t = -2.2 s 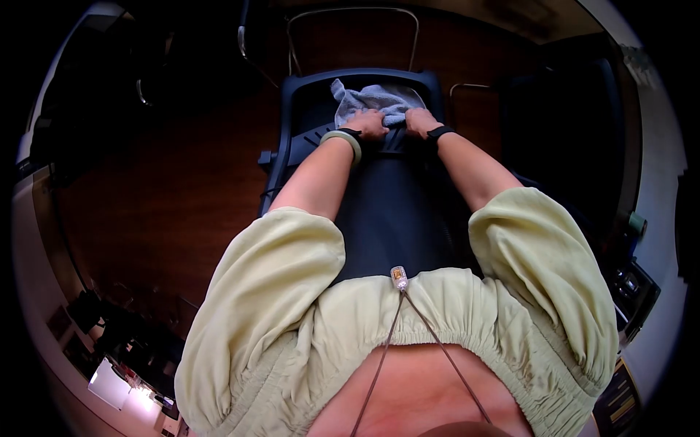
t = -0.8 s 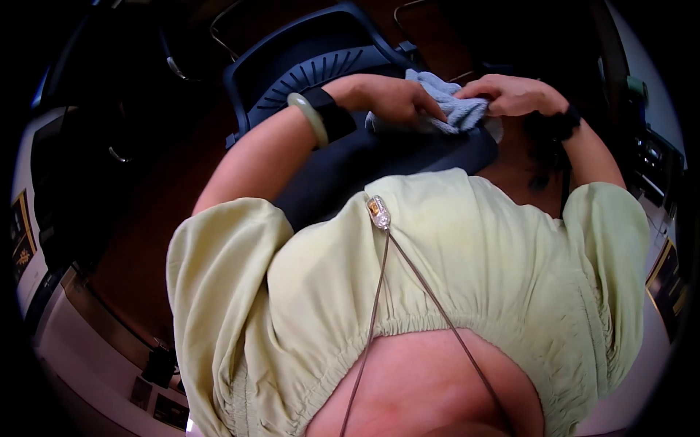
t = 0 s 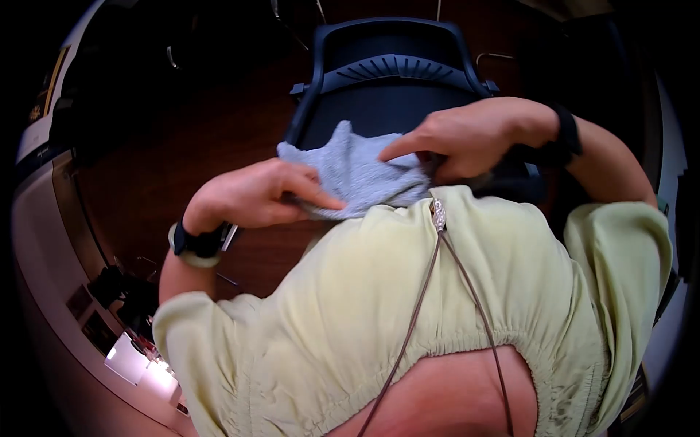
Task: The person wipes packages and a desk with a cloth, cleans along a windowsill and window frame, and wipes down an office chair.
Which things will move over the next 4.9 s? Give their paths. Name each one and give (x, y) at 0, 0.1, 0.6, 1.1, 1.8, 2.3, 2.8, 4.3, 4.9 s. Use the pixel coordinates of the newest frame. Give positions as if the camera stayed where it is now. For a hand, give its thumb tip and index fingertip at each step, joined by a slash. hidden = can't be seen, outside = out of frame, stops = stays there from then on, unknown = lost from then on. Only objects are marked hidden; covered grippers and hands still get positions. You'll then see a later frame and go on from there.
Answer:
light blue-gray cloth: (355, 173) (322, 171) (320, 61) (325, 26) (422, 31) (444, 65) (430, 74) (259, 230) (265, 237)
black mesh-back office chair: (394, 98) (394, 98) (394, 98) (394, 98) (394, 98) (394, 98) (394, 98) (406, 88) (392, 116)
left hand: (300, 216)/(340, 206) (269, 210)/(301, 195) (299, 87)/(310, 77) (305, 35)/(308, 28) (414, 44)/(419, 42) (425, 80)/(436, 84) (396, 82)/(407, 85) (186, 256)/(189, 246) (268, 214)/(226, 168)
right hand: (443, 177)/(393, 159) (394, 152)/(351, 152) (350, 53)/(343, 52) (359, 24)/(352, 20) (464, 48)/(463, 47) (480, 82)/(475, 82) (461, 100)/(453, 101) (519, 189)/(521, 168) (517, 183)/(527, 174)

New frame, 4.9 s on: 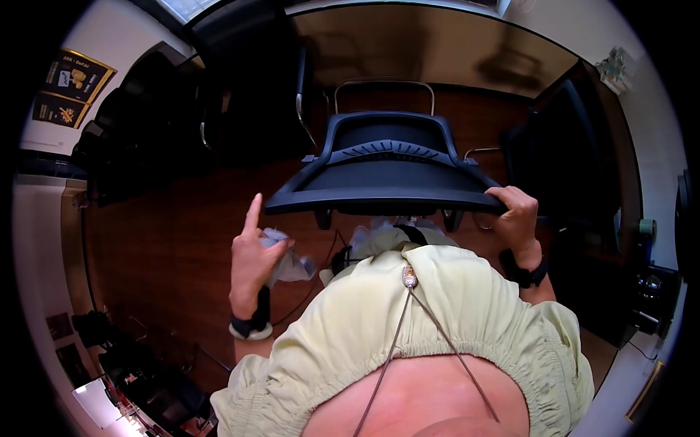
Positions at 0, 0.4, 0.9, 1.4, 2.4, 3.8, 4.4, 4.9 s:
light blue-gray cloth: (284, 260) (290, 199) (293, 78) (304, 29) (316, 5) outside outside (378, 21)
black mesh-back office chair: (388, 169) (383, 160) (386, 82) (394, 49) (377, 31) (382, 20) stops
left hand: (290, 239)/(263, 195) (287, 167)/(284, 153) (301, 38)/(293, 42) outside/(306, 2) outside outside outside (354, 22)/(352, 26)
right hand: (486, 200)/(492, 190) (485, 162)/(494, 156) (458, 25)/(480, 24) outside outside outside outside (401, 7)/(396, 14)

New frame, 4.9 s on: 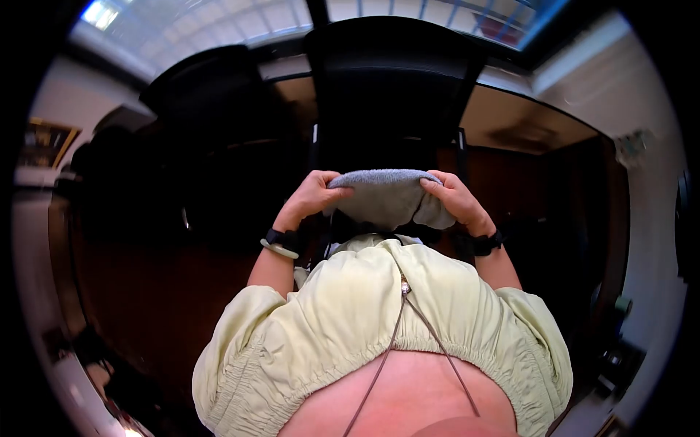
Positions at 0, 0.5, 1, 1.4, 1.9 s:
light blue-gray cloth: (386, 197) (320, 209) (321, 249) (275, 261) (234, 190)
left hand: (352, 193)/(350, 190) (246, 229)/(284, 204) (289, 261)/(295, 253) (256, 279)/(257, 269) (206, 205)/(206, 203)
right hand: (422, 180)/(413, 183) (391, 151)/(354, 172) (337, 198)/(323, 215) (286, 247)/(285, 238) (268, 176)/(268, 175)

